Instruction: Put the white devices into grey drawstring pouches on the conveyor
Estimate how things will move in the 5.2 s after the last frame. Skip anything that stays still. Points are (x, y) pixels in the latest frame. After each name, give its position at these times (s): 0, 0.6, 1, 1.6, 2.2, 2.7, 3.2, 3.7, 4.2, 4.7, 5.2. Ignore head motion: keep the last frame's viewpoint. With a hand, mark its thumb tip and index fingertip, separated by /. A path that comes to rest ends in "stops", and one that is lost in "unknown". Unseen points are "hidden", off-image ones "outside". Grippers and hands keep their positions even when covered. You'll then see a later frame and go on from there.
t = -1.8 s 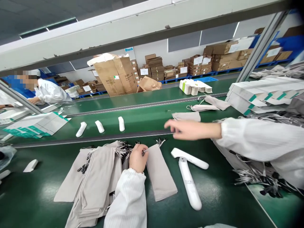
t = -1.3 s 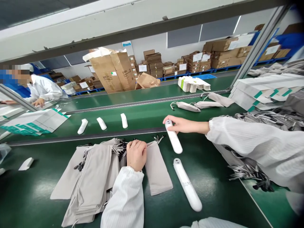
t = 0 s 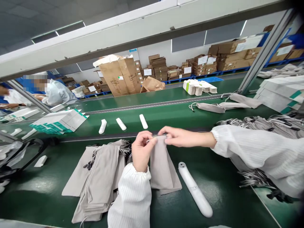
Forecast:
white handheld device: (195, 189) (190, 181) (189, 172) (167, 134) hidden hidden hidden hidden hidden hidden hidden
white handheld device: (143, 121) (143, 121) (143, 121) (143, 121) (143, 121) (170, 111) (170, 116) (165, 121) hidden hidden hidden
white handheld device: (121, 124) (121, 124) (121, 124) (121, 124) (121, 124) (121, 124) (121, 124) (121, 124) (121, 124) (167, 117) (165, 116)
grey drawstring pouch: (161, 163) (220, 101) stops
grey drawstring pouch: (174, 177) (174, 177) (174, 177) (170, 168) (194, 118) (208, 104) stops
grey drawstring pouch: hidden hidden hidden hidden (172, 145) (172, 145) (172, 145) (176, 154) (168, 142) (237, 106) (237, 106)
left hand: (154, 138)/(149, 140) (151, 149)/(154, 145) (152, 148)/(154, 151) (165, 149)/(161, 151) (158, 140)/(157, 139) (159, 137)/(157, 135) (155, 138)/(156, 138) (162, 140)/(160, 141) (143, 130)/(145, 130) (148, 145)/(150, 142) (158, 143)/(156, 145)
right hand: (165, 140)/(162, 136) (193, 158)/(181, 153) (197, 163)/(190, 161) (168, 136)/(157, 122) (188, 91)/(189, 97) (170, 115)/(170, 114) (169, 116)/(173, 103) (165, 118)/(169, 106) (180, 111)/(181, 113) (171, 120)/(169, 113) (161, 120)/(173, 103)

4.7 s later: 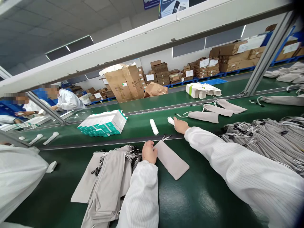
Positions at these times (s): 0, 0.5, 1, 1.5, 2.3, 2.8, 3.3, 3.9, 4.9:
white handheld device: (154, 127) (154, 127) (154, 127) (154, 127) (173, 122) hidden hidden hidden hidden
grey drawstring pouch: (172, 160) (177, 164) (173, 160) (194, 129) outside stops
grey drawstring pouch: hidden hidden hidden (174, 158) (180, 162) (176, 151) (303, 89) stops
left hand: (154, 150)/(155, 146) (163, 148)/(162, 150) (151, 138)/(151, 143) (164, 143)/(166, 139) (167, 144)/(166, 145) (151, 134)/(149, 135) (204, 149)/(197, 143) (238, 158)/(261, 158) (241, 159)/(260, 161)
right hand: (175, 125)/(173, 117) (166, 124)/(176, 107) (171, 134)/(171, 134) (190, 99)/(188, 97) (168, 123)/(178, 107) (178, 121)/(181, 120) (213, 81)/(205, 78) outside/(300, 180) outside

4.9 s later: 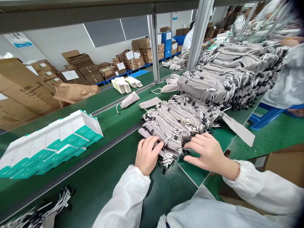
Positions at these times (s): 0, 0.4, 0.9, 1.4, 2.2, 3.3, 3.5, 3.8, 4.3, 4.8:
bunch of grey pouches: (154, 141) (154, 141) (153, 141) (152, 143) (107, 180) (89, 219) stops
bunch of grey pouches: hidden hidden hidden hidden (165, 137) (164, 140) (162, 147) (154, 158) (96, 187) (106, 199)
left hand: (154, 149)/(163, 143) (158, 149)/(165, 145) (162, 150)/(165, 151) (160, 151)/(165, 150) (111, 176)/(113, 168) (150, 143)/(159, 131) (147, 145)/(152, 142) (148, 148)/(142, 148) (91, 174)/(84, 173) (94, 199)/(84, 199)
right hand: (183, 153)/(186, 148) (178, 162)/(180, 166) (177, 158)/(169, 155) (178, 151)/(172, 148) (183, 144)/(185, 146) (163, 130)/(165, 132) (164, 128)/(165, 130) (164, 129)/(165, 130) (168, 129)/(169, 131) (136, 161)/(135, 160)

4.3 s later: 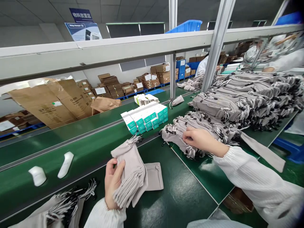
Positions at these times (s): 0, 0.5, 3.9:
bunch of grey pouches: (130, 171) (134, 185) hidden
left hand: (127, 160)/(118, 162) (126, 183)/(115, 184) unknown
right hand: (186, 138)/(186, 141) (157, 161)/(155, 162) (215, 151)/(218, 157)

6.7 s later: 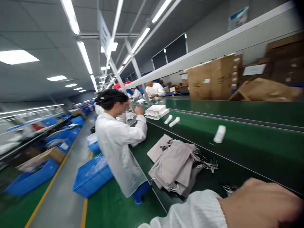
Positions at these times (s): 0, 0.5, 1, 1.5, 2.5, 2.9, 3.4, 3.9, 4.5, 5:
white handheld device: (219, 134) (219, 134) (219, 134) (219, 134) (219, 134) (219, 134) (219, 134) (219, 134) outside outside
grey drawstring pouch: hidden hidden hidden hidden (278, 225) outside outside outside hidden hidden

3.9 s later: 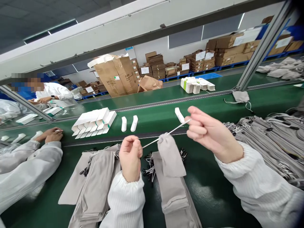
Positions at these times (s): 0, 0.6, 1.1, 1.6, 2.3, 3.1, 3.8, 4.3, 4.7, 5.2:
white handheld device: (180, 115) (184, 109) (170, 117) (160, 139) hidden hidden hidden hidden hidden hidden
white handheld device: (134, 124) (134, 124) (134, 124) (134, 124) (134, 124) (134, 124) (167, 122) (156, 144) hidden hidden
grey drawstring pouch: (170, 155) (223, 106) stops
grey drawstring pouch: hidden (170, 172) (172, 177) (167, 183) (159, 178) (195, 108) stops
grey drawstring pouch: hidden hidden hidden hidden hidden (170, 177) (171, 178) (166, 180) (163, 172) (195, 105)
left hand: (140, 140)/(137, 140) (155, 155)/(155, 159) (155, 157)/(157, 163) (166, 160)/(161, 162) (157, 141)/(152, 144) (154, 156)/(157, 154) (159, 159)/(158, 163) (156, 148)/(155, 148) (146, 143)/(146, 144) (153, 155)/(156, 153)
right hand: (189, 114)/(192, 114) (183, 113)/(185, 108) (166, 118)/(173, 100) (158, 136)/(158, 124) (158, 138)/(159, 144) (170, 109)/(169, 102) (162, 125)/(171, 102) (159, 137)/(153, 143) (167, 129)/(165, 131) (196, 90)/(195, 84)

